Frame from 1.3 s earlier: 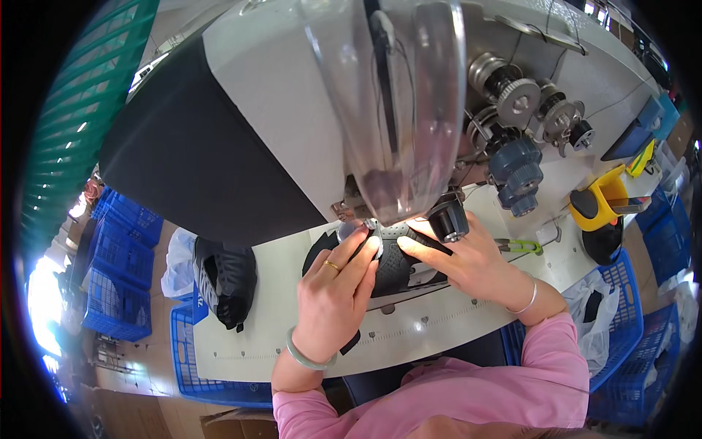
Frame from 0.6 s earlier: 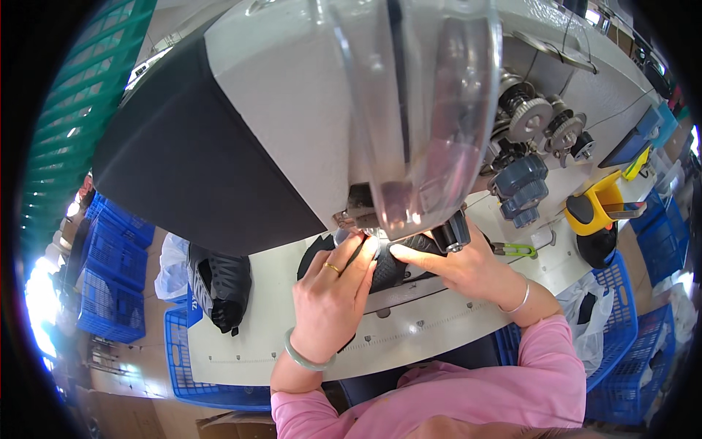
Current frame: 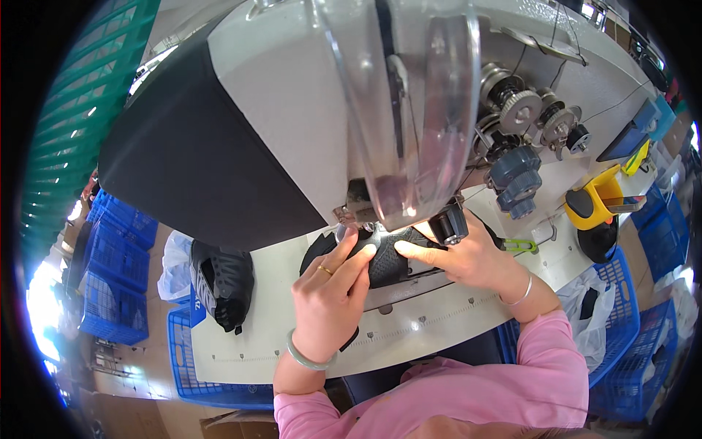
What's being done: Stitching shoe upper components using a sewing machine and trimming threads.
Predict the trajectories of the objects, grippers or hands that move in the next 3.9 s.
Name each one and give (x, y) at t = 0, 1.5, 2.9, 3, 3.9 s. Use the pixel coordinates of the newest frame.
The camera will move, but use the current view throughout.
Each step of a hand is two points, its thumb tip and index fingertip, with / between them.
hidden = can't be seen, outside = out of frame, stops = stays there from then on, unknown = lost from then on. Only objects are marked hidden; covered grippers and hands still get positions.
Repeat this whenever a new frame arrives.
black shoe upper: (399, 259) (401, 255) (402, 237) (403, 238) (396, 232)
curved black toe cap piece: (358, 283) (366, 309) (388, 280) (394, 279) (400, 276)
left hand: (361, 268)/(366, 250) (365, 257)/(364, 240) (345, 276)/(372, 245) (351, 277)/(374, 244) (364, 269)/(375, 250)
right hand: (431, 254)/(400, 246) (403, 253)/(398, 234) (415, 226)/(423, 221) (412, 233)/(409, 218) (417, 272)/(399, 260)

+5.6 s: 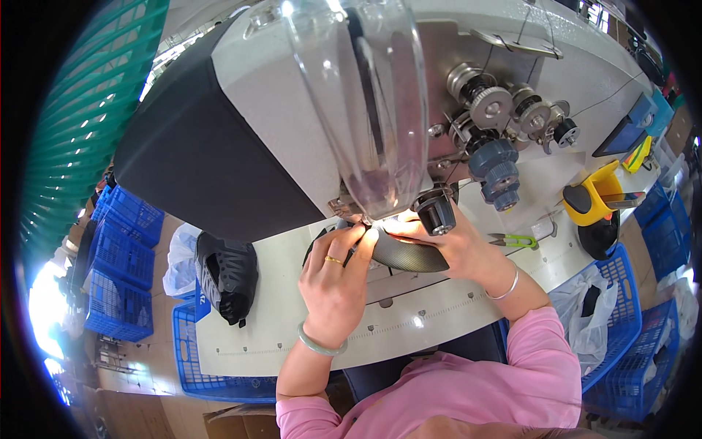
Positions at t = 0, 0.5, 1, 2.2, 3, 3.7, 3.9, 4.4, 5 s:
black shoe upper: (408, 238) (411, 252) (418, 239) (417, 248) (410, 249) (419, 255) (458, 225) stops
curved black toe cap piece: (401, 254) (388, 241) (396, 255) (397, 259) (385, 258) (395, 266) (397, 263) (395, 257) (386, 255)
right hand: (410, 253)/(397, 234) (407, 261)/(391, 245) (408, 263)/(391, 244) (405, 271)/(395, 256) (399, 272)/(388, 250) (407, 278)/(391, 259) (404, 276)/(395, 262) (401, 275)/(392, 261) (390, 272)/(377, 244)

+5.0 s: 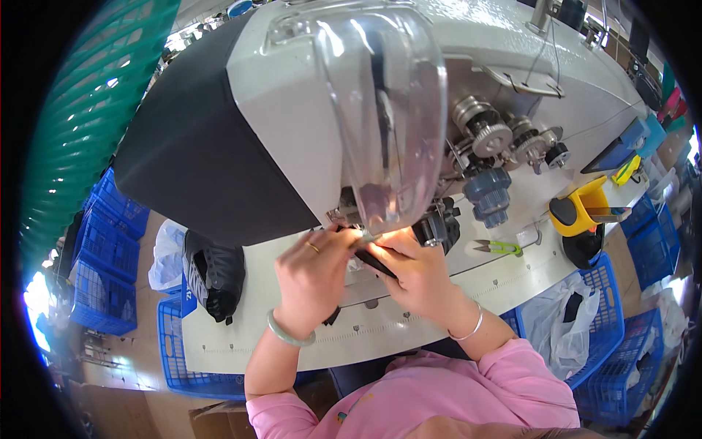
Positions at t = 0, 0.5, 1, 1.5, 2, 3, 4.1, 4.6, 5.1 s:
black shoe upper: (445, 228) (442, 231) (448, 223) (452, 223) (398, 243) (448, 221) stops
curved black toe cap piece: (374, 259) (371, 266) (379, 260) (376, 257) (374, 244) (373, 254) (368, 249) (367, 249) (363, 243)
left hand: (347, 249)/(353, 234) (340, 263)/(353, 249) (348, 262)/(359, 243) (347, 260)/(360, 236) (351, 233)/(348, 225) (346, 256)/(358, 240) (345, 260)/(357, 241) (346, 261)/(359, 244) (344, 261)/(353, 241)
right hand: (377, 275)/(365, 248) (391, 276)/(379, 262) (403, 268)/(377, 254) (397, 270)/(391, 262) (370, 265)/(366, 243) (395, 265)/(383, 253) (394, 267)/(378, 245) (391, 272)/(378, 249) (381, 277)/(374, 252)

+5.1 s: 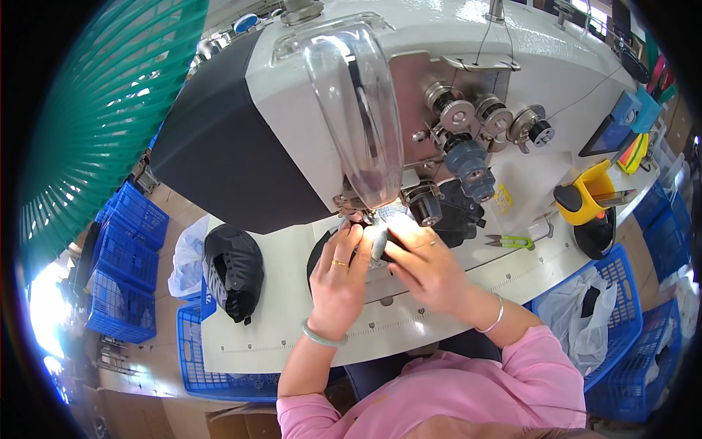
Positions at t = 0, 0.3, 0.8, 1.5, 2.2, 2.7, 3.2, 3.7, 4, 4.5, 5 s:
black shoe upper: (452, 217) (409, 242) (414, 246) (428, 238) (430, 227) (430, 227) (422, 230) (405, 236) (401, 230) (376, 228) (369, 226)
curved black toe cap piece: (375, 239) (371, 234) (373, 238) (370, 233) (369, 226) (370, 225) (366, 226) (366, 228) (362, 225) hidden hidden
left hand: (358, 257)/(365, 237) (362, 251)/(362, 235) (361, 254)/(368, 236) (362, 252)/(369, 239) (354, 242)/(363, 230) (357, 239)/(363, 230) (358, 237)/(365, 228) (365, 236)/(367, 229) (367, 238)/(367, 231) (337, 212)/(338, 207) (342, 212)/(340, 216)
right hand: (394, 272)/(386, 247) (411, 244)/(400, 222) (409, 246)/(400, 224) (404, 248)/(396, 219) (389, 247)/(390, 219) (390, 248)/(392, 221) (393, 241)/(398, 228) (396, 220)/(412, 212) (392, 212)/(397, 207) (396, 251)/(391, 223) (407, 228)/(391, 213)

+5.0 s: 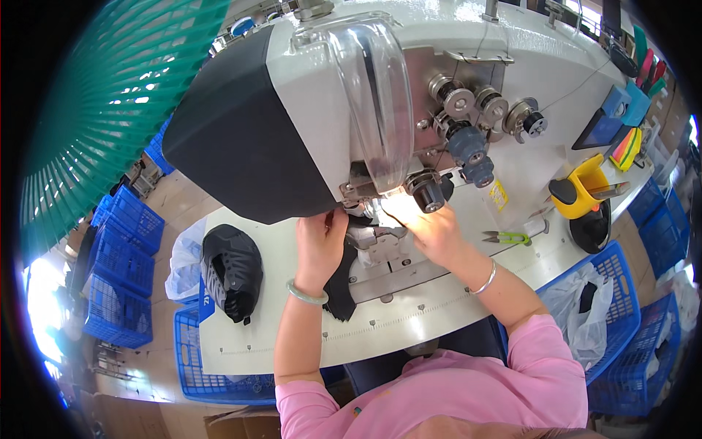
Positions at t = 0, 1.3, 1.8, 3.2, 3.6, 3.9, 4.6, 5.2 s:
black shoe upper: (367, 224) (371, 310) (399, 325) (375, 320) (362, 313) (341, 298) (345, 299) (335, 339)
black shoe upper: (231, 271) (231, 271) (231, 271) (217, 276) (226, 295) (244, 332) (254, 342) (256, 321)
left hand: (341, 210)/(338, 214) (341, 261)/(326, 268) (371, 267)/(373, 295) (255, 255)/(236, 245) (224, 291)/(189, 289) (262, 343)/(211, 345) (286, 350)/(229, 348) (260, 329)/(232, 326)
right hand: (406, 225)/(390, 209) (359, 263)/(343, 246) (392, 265)/(394, 286) (386, 286)/(369, 271) (382, 272)/(360, 250) (364, 265)/(346, 237) (367, 264)/(350, 235) (348, 303)/(319, 278)

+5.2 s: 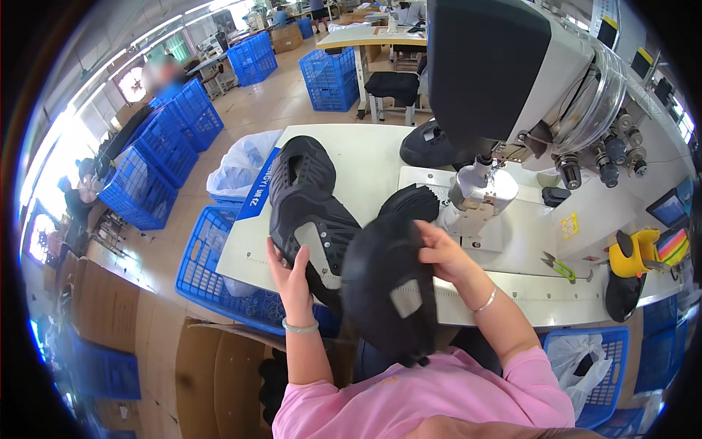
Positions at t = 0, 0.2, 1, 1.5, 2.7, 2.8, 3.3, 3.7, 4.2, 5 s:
black shoe upper: (389, 285) (355, 265) (296, 186) (312, 179) stops
black shoe upper: (314, 236) (310, 257) hidden hidden hidden hidden hidden hidden hidden hidden
black shoe upper: hidden hidden hidden hidden (644, 333) (626, 332) (486, 224) (490, 222) (487, 230) (489, 223)
curved black toe cap piece: (410, 203) (410, 203) (410, 203) (410, 203) (415, 229) (420, 226) (460, 217) (487, 196) (489, 187) (488, 184)
left hand: (305, 249)/(273, 237) (298, 255)/(291, 236) (265, 171)/(258, 180) (366, 174)/(368, 150) (422, 231)/(424, 201) (424, 225)/(425, 195) (434, 222)/(442, 182) (455, 224)/(470, 203) (459, 216)/(473, 197) (459, 215)/(474, 196)
right hand: (418, 256)/(395, 222) (371, 232)/(359, 207) (404, 310)/(396, 293) (460, 309)/(458, 300) (646, 337)/(658, 331) (626, 336)/(639, 327) (503, 239)/(492, 222) (500, 245)/(488, 222) (510, 245)/(490, 219) (512, 236)/(490, 216)

